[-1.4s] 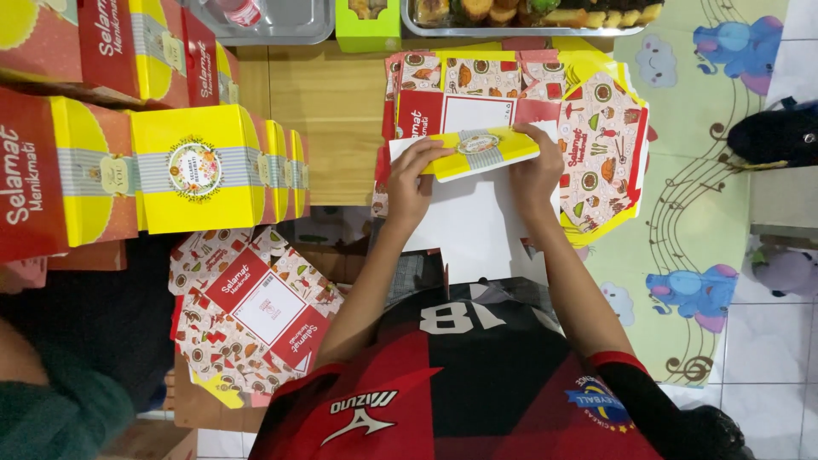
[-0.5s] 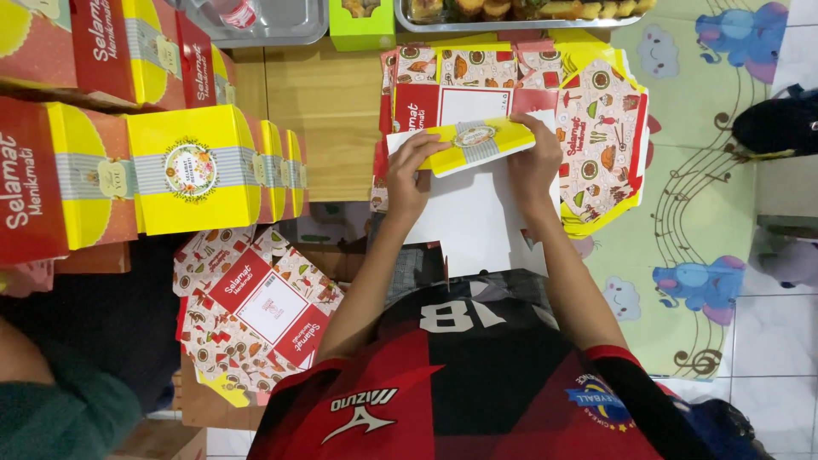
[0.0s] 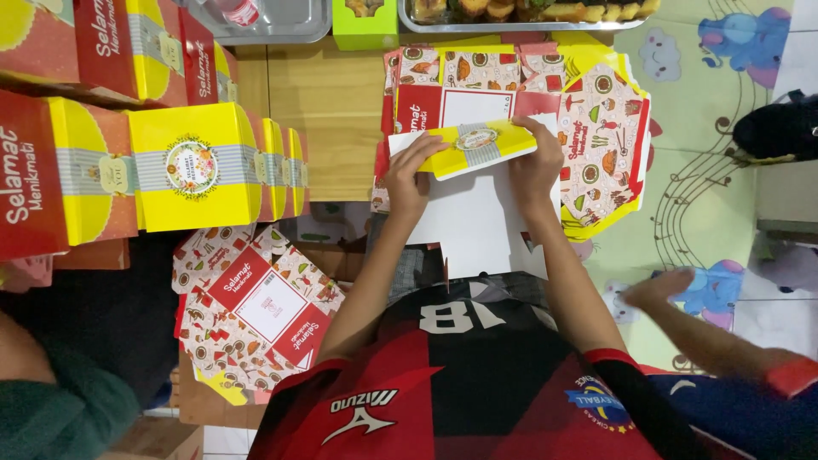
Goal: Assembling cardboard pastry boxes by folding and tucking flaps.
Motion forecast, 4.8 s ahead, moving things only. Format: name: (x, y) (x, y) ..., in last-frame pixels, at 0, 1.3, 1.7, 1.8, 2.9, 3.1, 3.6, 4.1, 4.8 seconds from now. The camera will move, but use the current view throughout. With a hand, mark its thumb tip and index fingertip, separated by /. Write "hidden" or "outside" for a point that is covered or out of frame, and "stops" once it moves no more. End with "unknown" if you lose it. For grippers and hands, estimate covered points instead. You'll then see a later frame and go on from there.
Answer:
left hand: (433, 165)/(443, 146) (425, 147)/(424, 113) (442, 149)/(453, 130) (445, 152)/(455, 134) (460, 160)/(465, 147) stops
right hand: (508, 127)/(514, 119) (505, 131)/(521, 107) (495, 149)/(504, 117) (502, 148)/(505, 118) (508, 141)/(500, 138) stops

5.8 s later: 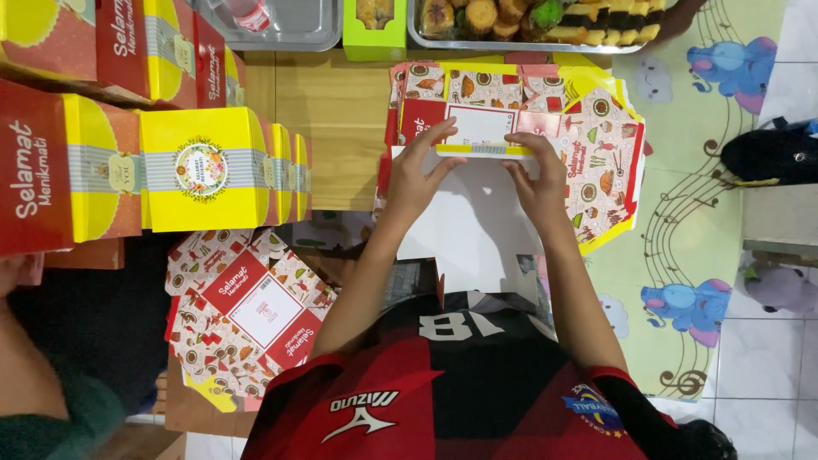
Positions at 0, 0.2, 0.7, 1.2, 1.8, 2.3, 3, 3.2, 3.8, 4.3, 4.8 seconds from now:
yellow and red cardboard pastry box with white inside: (476, 210) (476, 203) (472, 156) (469, 151) (469, 149) (470, 153) (465, 147) (463, 145) (463, 146) (455, 147) (452, 148)
left hand: (459, 155)/(457, 128) (438, 142)/(450, 132) (428, 77)/(400, 33) (389, 197)/(378, 182) (462, 214)/(458, 196) (405, 234)/(409, 210) (434, 261)/(429, 237) (424, 254)/(423, 234) (391, 244)/(390, 226) (414, 226)/(410, 206) (417, 210)/(406, 196)
right hand: (505, 157)/(510, 140) (520, 134)/(513, 132) (533, 83)/(565, 38) (539, 194)/(550, 183) (473, 211)/(474, 195) (501, 229)/(494, 218) (422, 190)/(428, 176) (406, 188)/(418, 174) (431, 178)/(433, 165) (417, 197)/(413, 184) (414, 200)/(414, 189)

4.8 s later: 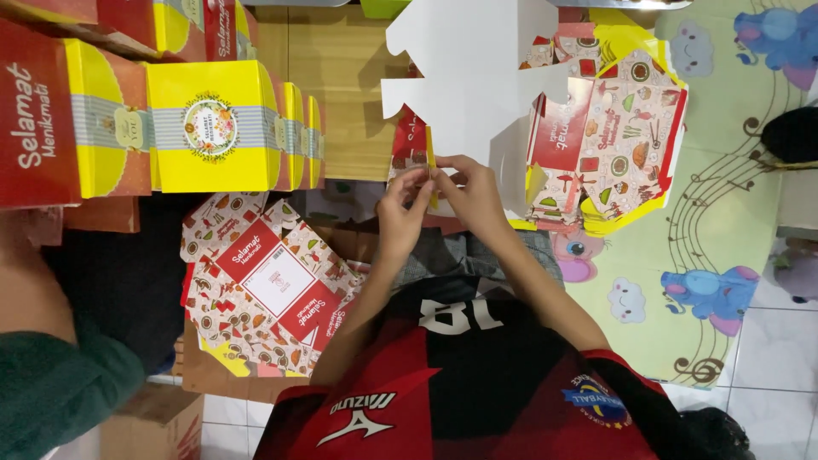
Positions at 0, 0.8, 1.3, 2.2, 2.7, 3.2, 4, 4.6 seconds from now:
left hand: (435, 181)/(424, 166) (433, 185)/(421, 164) (437, 186)/(425, 163) (437, 186)/(424, 167) (463, 204)/(470, 194) (523, 226)/(530, 203) (495, 217)/(493, 196) (479, 209)/(482, 187)
right hand: (433, 171)/(433, 159) (429, 174)/(426, 158) (434, 177)/(429, 158) (441, 188)/(434, 170) (588, 147)/(568, 117) (532, 161)/(521, 112) (511, 145)/(503, 134) (505, 156)/(499, 143)

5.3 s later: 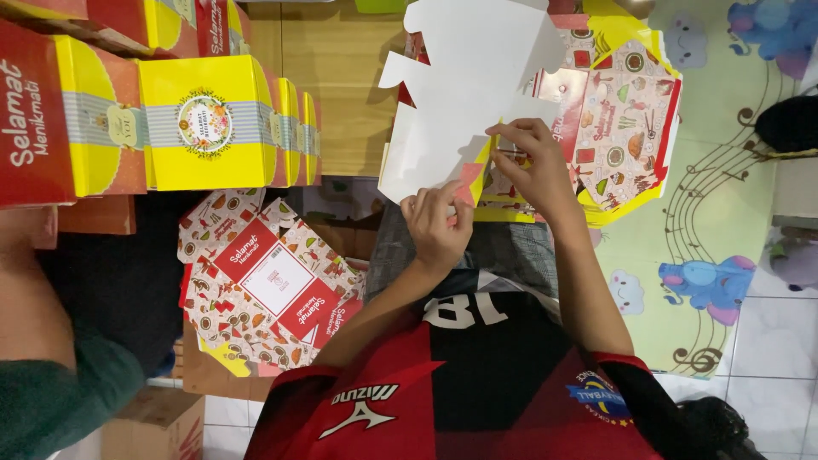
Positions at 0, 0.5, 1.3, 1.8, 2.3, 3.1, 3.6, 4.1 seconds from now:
left hand: (454, 197)/(464, 181) (455, 195)/(470, 190) (483, 197)/(474, 186) (413, 168)/(413, 146) (420, 165)/(415, 155) (416, 165)/(402, 148) (425, 168)/(417, 155) (423, 169)/(413, 155)
right hand: (493, 152)/(489, 130) (485, 159)/(480, 132) (501, 161)/(489, 143) (490, 170)/(493, 138) (482, 183)/(516, 122) (500, 183)/(520, 126) (504, 183)/(514, 128) (504, 181)/(511, 129)

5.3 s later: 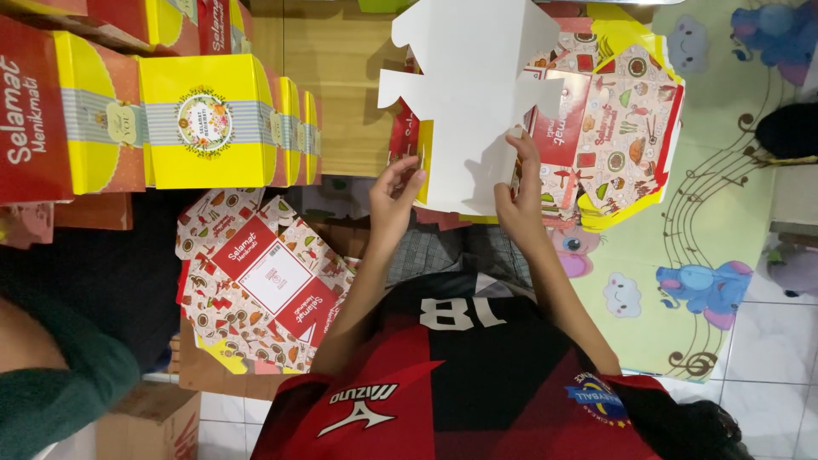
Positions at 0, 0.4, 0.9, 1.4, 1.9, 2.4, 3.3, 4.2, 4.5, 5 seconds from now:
left hand: (425, 170)/(417, 156) (427, 172)/(417, 157) (417, 166)/(409, 151) (395, 175)/(400, 154) (425, 189)/(425, 169) (441, 197)/(426, 166) (430, 191)/(419, 166) (430, 184)/(412, 148) (420, 194)/(416, 147) (424, 184)/(414, 141)
right hand: (504, 186)/(509, 139) (503, 187)/(509, 139) (508, 169)/(528, 131) (464, 170)/(455, 159) (426, 174)/(431, 164) (439, 172)/(439, 158) (444, 191)/(432, 167) (515, 184)/(532, 142) (517, 190)/(534, 148) (513, 182)/(534, 136)

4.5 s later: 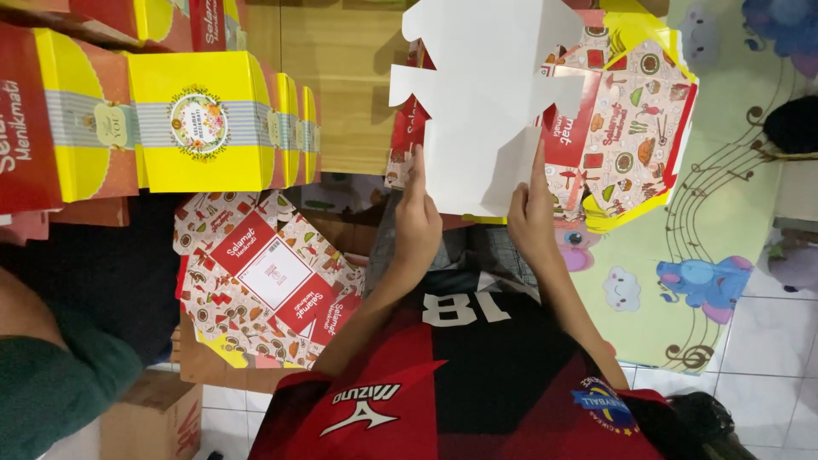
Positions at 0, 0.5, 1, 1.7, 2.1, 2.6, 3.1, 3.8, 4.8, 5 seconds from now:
yellow and red cardboard pastry box with white inside: (484, 105) (485, 105) (486, 106) (487, 113) (472, 113) (473, 122) (469, 135) (472, 132) (469, 129) (470, 137)
left hand: (422, 193)/(418, 146) (426, 184)/(416, 139) (386, 84)/(378, 75) (403, 106)/(404, 71) (379, 141)/(379, 117) (407, 145)/(411, 147) (456, 156)/(457, 148) (461, 178)/(481, 172) (461, 157)/(476, 160) (461, 162)/(479, 163)
right hand: (521, 189)/(540, 146) (518, 182)/(541, 135) (585, 86)/(611, 72) (512, 134)/(516, 114) (472, 227)/(470, 212) (547, 160)/(539, 158) (527, 171)/(516, 170) (520, 171)/(512, 172) (530, 160)/(519, 162) (540, 158)/(524, 162)

